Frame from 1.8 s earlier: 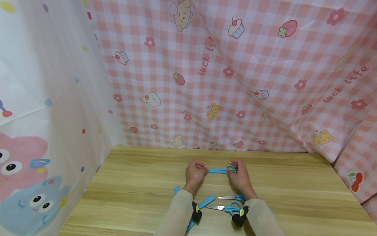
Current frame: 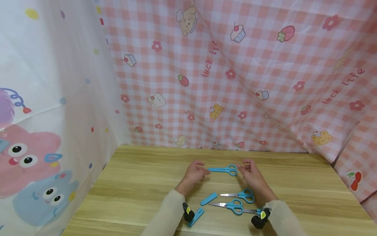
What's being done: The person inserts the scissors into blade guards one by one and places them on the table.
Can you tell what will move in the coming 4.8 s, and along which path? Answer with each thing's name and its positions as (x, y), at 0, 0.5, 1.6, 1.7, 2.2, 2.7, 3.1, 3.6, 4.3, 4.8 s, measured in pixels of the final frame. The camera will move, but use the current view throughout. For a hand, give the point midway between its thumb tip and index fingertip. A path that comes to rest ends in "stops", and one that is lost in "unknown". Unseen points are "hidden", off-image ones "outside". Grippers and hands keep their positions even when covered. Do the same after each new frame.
blue-handled scissors: (239, 195) (239, 195) (239, 195) (239, 195) (238, 195) (238, 195) (239, 195) (242, 196) (246, 194) (246, 193)
left hand: (205, 166) (210, 174) (210, 188) (210, 189) (209, 191) stops
right hand: (237, 162) (237, 172) (239, 186) (239, 186) (239, 189) (239, 190) (239, 190) (242, 190) stops

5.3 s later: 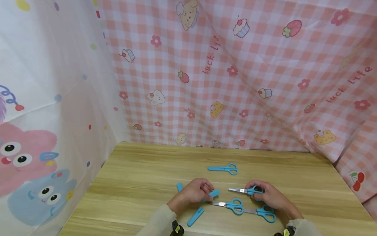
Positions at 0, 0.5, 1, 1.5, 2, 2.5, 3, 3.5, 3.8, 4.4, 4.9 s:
blue-handled scissors: (247, 191) (248, 191) (247, 190) (249, 188) (249, 187) (250, 185) (249, 182) (247, 181) (247, 181) (245, 180) (242, 181)
blue plastic blade guard: (212, 195) (213, 193) (213, 190) (208, 187) (207, 186) (208, 185) (208, 181) (207, 180) stops
left hand: (211, 192) (213, 190) (213, 186) (212, 182) (211, 182) (209, 182) (208, 178) (207, 176) stops
right hand: (245, 189) (245, 188) (245, 188) (246, 186) (246, 184) (247, 183) (245, 180) (244, 180) (243, 179) (241, 179) (238, 178)

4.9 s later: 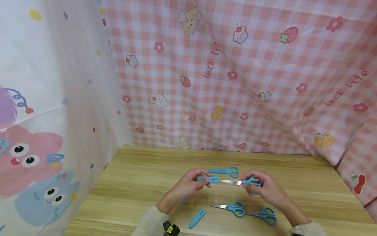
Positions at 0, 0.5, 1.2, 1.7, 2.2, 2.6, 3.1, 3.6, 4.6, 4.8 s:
blue-handled scissors: (243, 182) (242, 182) (241, 182) (239, 184) (237, 183) (235, 183) (234, 182) (232, 181) stops
right hand: (239, 180) (239, 180) (238, 180) (236, 182) (234, 181) (232, 180) (229, 179) (228, 179) stops

